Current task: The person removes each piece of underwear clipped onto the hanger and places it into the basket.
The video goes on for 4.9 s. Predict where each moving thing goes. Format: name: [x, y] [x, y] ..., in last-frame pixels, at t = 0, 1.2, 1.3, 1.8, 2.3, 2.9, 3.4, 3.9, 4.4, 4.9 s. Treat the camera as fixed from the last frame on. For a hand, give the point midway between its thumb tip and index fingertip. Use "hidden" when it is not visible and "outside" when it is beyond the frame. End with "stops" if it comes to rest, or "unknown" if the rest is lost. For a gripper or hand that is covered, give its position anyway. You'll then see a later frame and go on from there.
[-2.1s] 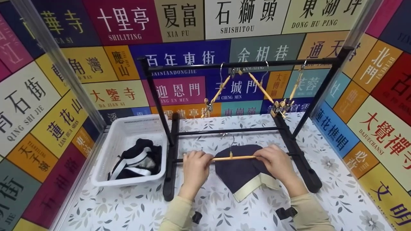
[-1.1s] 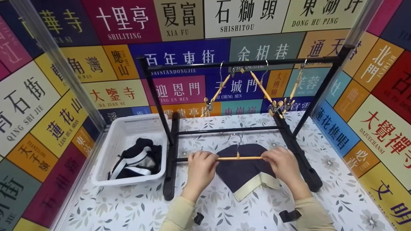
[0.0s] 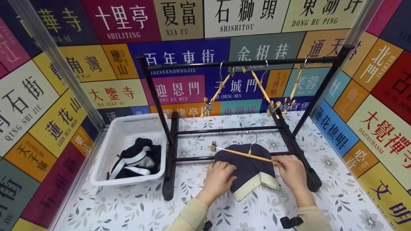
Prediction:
left hand: [239, 168] [247, 175] [247, 175] [245, 178] [244, 178] [242, 182] [240, 180] [238, 181] [233, 176] [225, 169]

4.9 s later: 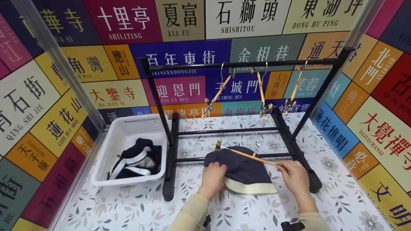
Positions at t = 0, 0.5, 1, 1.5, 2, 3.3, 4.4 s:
dark underwear with cream waistband: [241, 170] [235, 170] [219, 170] [197, 162] [180, 151] [145, 147] [146, 149]
wooden clip hanger: [254, 157] [257, 156] [259, 156] [262, 155] [267, 152] [275, 151] [288, 141]
left hand: [225, 170] [216, 158] [207, 148] [191, 135] [169, 125] [132, 131] [151, 148]
right hand: [280, 162] [283, 162] [286, 162] [288, 161] [295, 159] [303, 158] [316, 148]

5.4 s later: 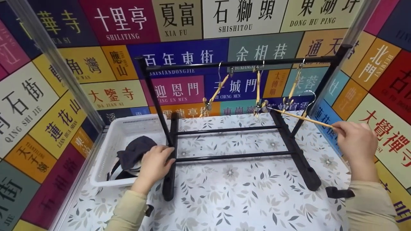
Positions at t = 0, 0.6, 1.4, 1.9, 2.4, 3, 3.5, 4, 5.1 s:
wooden clip hanger: [303, 118] [314, 106] [336, 97] [333, 91] [330, 83] [319, 84] stops
left hand: [178, 150] [196, 158] [202, 164] [204, 165] [211, 167] [222, 165] [226, 159] [222, 154] [213, 144]
right hand: [337, 123] [351, 111] [373, 107] [369, 99] [368, 91] [354, 90] [345, 92] [341, 94] [310, 112]

